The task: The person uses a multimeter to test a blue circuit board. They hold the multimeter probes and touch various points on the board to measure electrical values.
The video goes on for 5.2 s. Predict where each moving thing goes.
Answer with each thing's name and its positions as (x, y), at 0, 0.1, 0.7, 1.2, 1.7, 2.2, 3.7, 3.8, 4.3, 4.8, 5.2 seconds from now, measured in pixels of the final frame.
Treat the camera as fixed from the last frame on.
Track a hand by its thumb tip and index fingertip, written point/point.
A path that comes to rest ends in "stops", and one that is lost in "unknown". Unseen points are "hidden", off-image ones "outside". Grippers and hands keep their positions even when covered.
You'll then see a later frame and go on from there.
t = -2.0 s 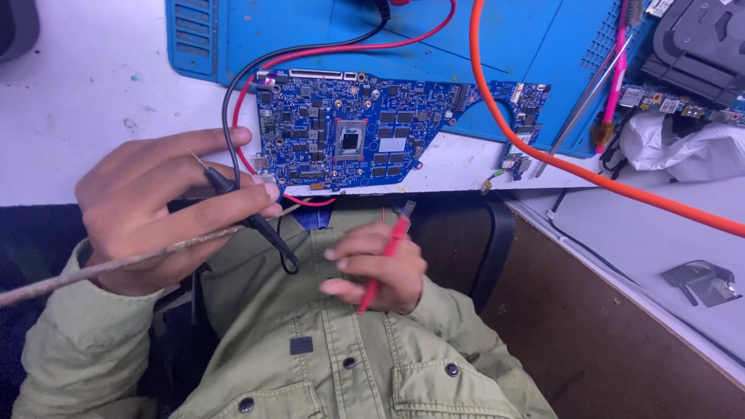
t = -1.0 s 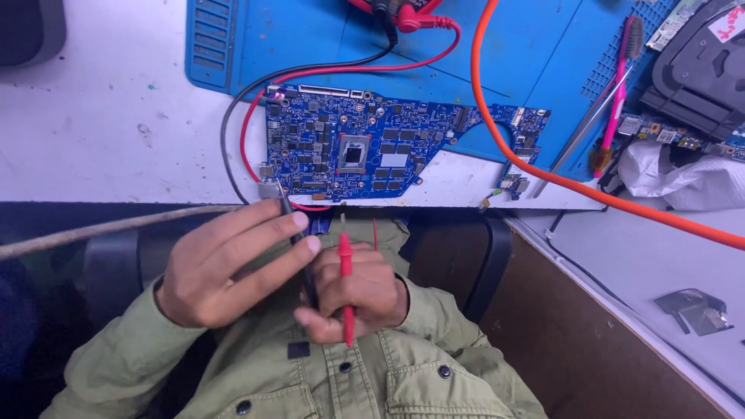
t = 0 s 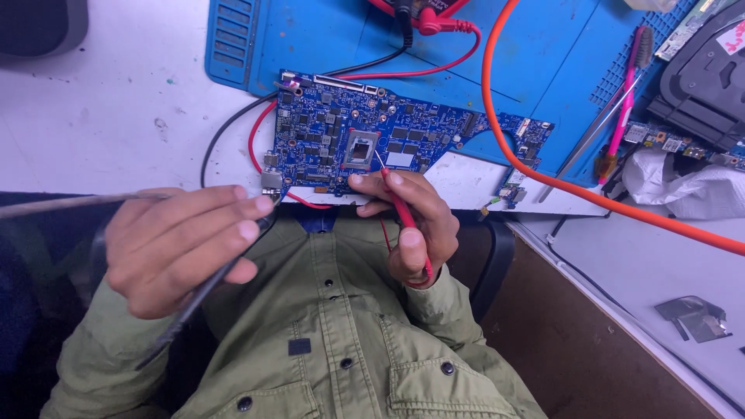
red multimeter probe: (406, 219) (406, 218) (403, 213) (401, 219) (370, 208) (364, 213) (388, 186) (389, 190) (552, 7) outside outside
black multimeter probe: (218, 276) (237, 274) (248, 266) (252, 260) (257, 249) (258, 246) (263, 253) (264, 254) (256, 264) stops
red and black multimeter: (417, 7) (417, 7) (417, 7) (417, 7) (417, 7) (417, 7) (417, 7) (417, 7) (417, 7) outside outside
left hand: (254, 267)/(246, 226) (275, 259)/(271, 226) (276, 261)/(273, 233) (268, 215)/(294, 214) (262, 214)/(296, 206) (261, 213)/(297, 205) (268, 224)/(301, 212) (268, 224)/(302, 210) (258, 232)/(297, 216) (265, 223)/(297, 216) (260, 226)/(294, 216)
right hand: (414, 230)/(396, 178) (412, 230)/(396, 177) (409, 224)/(393, 177) (379, 214)/(381, 180) (334, 184)/(336, 169) (325, 183)/(326, 167) (350, 176)/(346, 160) (353, 183)/(344, 159) outside outside outside

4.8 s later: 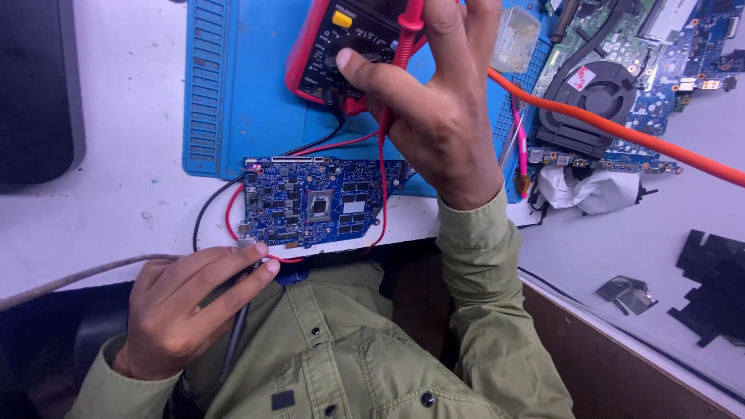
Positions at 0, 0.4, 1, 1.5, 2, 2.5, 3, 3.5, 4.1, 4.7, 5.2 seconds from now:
red multimeter probe: (404, 49) (393, 46) (420, 99) (405, 92) (409, 80) (404, 74) (392, 71) (400, 85) (459, 142) (354, 245) (340, 244)
black multimeter probe: (243, 308) (242, 311) (242, 313) (242, 310) (240, 313) (241, 309) (248, 316) (252, 314) (248, 312) (249, 303) (256, 301)
red and black multimeter: (355, 35) (357, 40) (359, 47) (358, 44) (363, 41) (359, 40) (357, 40) (353, 53) (346, 74) stops
left hand: (248, 278)/(274, 267) (244, 281)/(272, 268) (234, 281)/(271, 266) (237, 281)/(270, 265) (238, 279)/(270, 266) (237, 275)/(272, 263) (250, 277)/(278, 265) (270, 278)/(281, 268) (246, 277)/(276, 266) (249, 263)/(277, 259) (249, 263)/(281, 256)
right hand: (359, 52)/(352, 61) (372, 46)/(362, 70) (340, 80)/(384, 72) (352, 69)/(371, 57) (376, 60)/(381, 68) (351, 59)/(359, 56) (359, 68)/(357, 65) (353, 60)/(380, 63) (391, 172)/(388, 94) (314, 245)/(309, 220) (302, 235)/(298, 222)

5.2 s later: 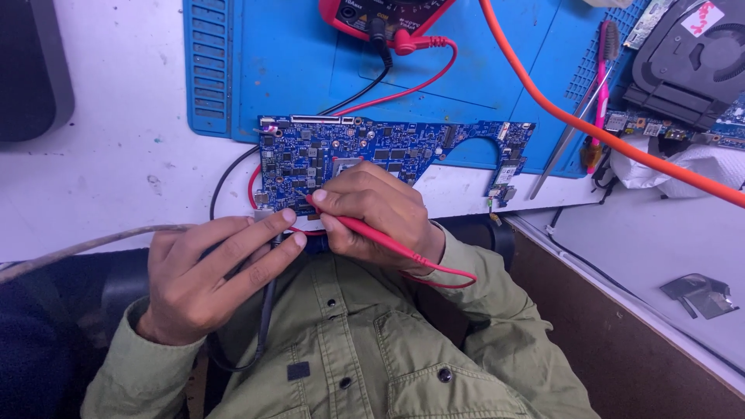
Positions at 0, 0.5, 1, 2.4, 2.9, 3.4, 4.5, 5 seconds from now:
red multimeter probe: (367, 230) (366, 230) (363, 230) (365, 239) (363, 227) (366, 215) (386, 203) (363, 202)
black multimeter probe: (271, 286) (271, 286) (271, 285) (263, 300) stops
left hand: (264, 245)/(300, 237) (265, 246)/(301, 237) (266, 246)/(301, 237) (258, 266)/(296, 248) (261, 260)/(296, 246) (261, 253)/(295, 246) (258, 265)/(297, 247) (262, 249)/(297, 246)
right hand: (324, 217)/(319, 202) (323, 215)/(320, 202) (321, 218)/(318, 202) (320, 225)/(318, 212) (317, 217)/(313, 197) (320, 201)/(320, 190) (335, 190)/(338, 171) (314, 185)/(316, 174)

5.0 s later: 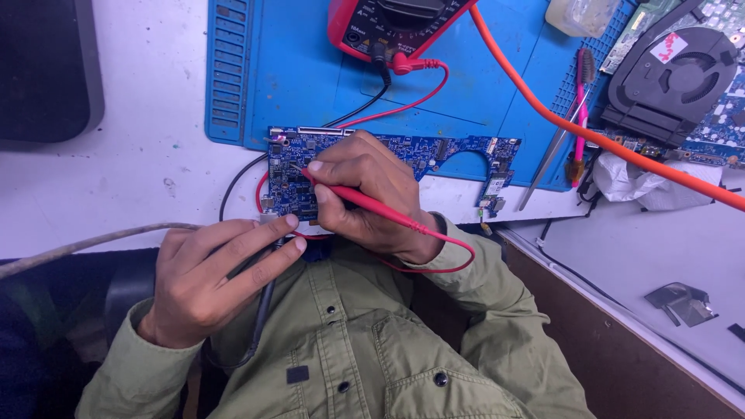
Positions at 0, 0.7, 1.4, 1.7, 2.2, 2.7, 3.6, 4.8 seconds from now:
black multimeter probe: (268, 289) (266, 286) (266, 286) (269, 272) (265, 263) stops
left hand: (268, 246)/(300, 243) (268, 245)/(299, 241) (267, 248)/(299, 241) (270, 243)/(297, 235) (262, 231)/(291, 222) (263, 235)/(292, 223) (268, 235)/(294, 227) (267, 237)/(293, 229)
right hand: (319, 185)/(321, 175) (324, 189)/(323, 183) (327, 192)/(325, 184) (333, 195)/(332, 181) (329, 190)/(331, 178) (326, 188)/(329, 176) (324, 191)/(325, 174) (321, 182)/(321, 167)

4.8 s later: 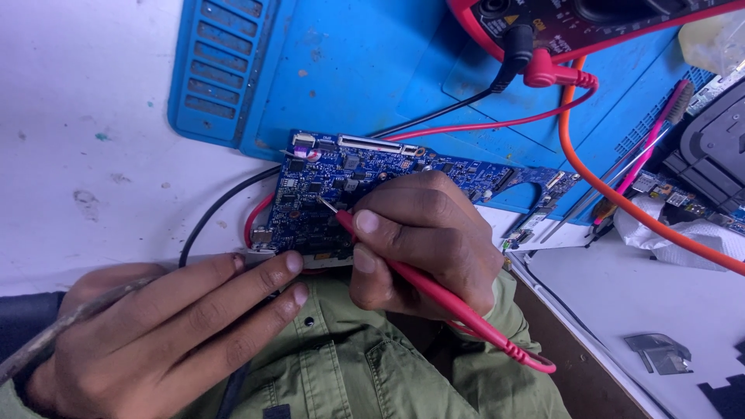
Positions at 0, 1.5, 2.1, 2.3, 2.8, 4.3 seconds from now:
red multimeter probe: (423, 283) (407, 283) (404, 282) (407, 282) (403, 279) (414, 303)
black multimeter probe: (249, 349) (245, 351) (244, 351) (243, 351) (245, 349) (258, 372)
left hand: (256, 309)/(296, 291) (241, 313)/(295, 288) (238, 303)/(292, 280) (237, 300)/(291, 279) (236, 302)/(291, 278) (260, 324)/(305, 307)
right hand: (362, 247)/(368, 225) (352, 246)/(355, 223) (347, 242)/(351, 221) (347, 244)/(352, 220) (349, 244)/(352, 222) (356, 270)/(358, 247)

